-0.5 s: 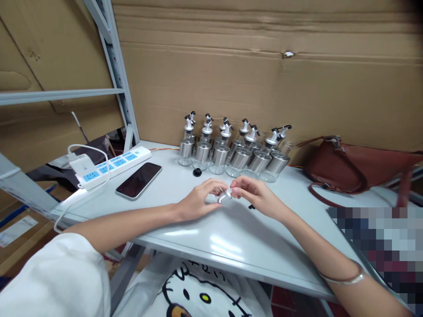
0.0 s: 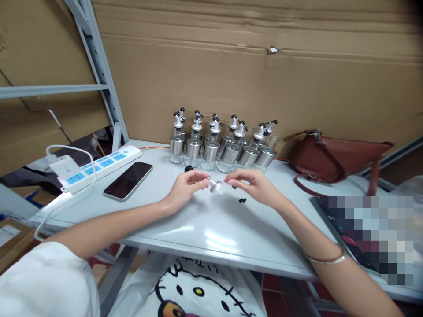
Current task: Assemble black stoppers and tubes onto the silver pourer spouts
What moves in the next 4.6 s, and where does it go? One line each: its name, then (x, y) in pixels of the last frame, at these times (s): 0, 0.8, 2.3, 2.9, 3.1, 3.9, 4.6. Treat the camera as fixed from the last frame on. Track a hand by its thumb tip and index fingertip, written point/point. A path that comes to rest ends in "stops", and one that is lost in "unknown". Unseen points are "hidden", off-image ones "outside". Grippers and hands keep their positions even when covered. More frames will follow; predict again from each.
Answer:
silver pourer spout: (215, 186) (209, 191) (213, 194) (213, 185) (214, 186) (222, 178) (222, 182)
round black stopper: (188, 168) (188, 168) (188, 168) (188, 168) (188, 168) (206, 173) (211, 182)
small black spout tip: hidden (229, 187) (217, 197) (221, 189) hidden hidden hidden
left hand: (211, 182)/(209, 179) (215, 191)/(210, 184) (208, 200)/(209, 202) (207, 192)/(211, 177) (187, 169)/(197, 160) (203, 174)/(202, 171) (211, 188)/(208, 179)
right hand: (229, 182)/(230, 185) (229, 188)/(227, 188) (212, 208)/(215, 196) (216, 198)/(221, 187) (219, 193)/(218, 187) (224, 185)/(228, 181) (225, 187)/(230, 190)

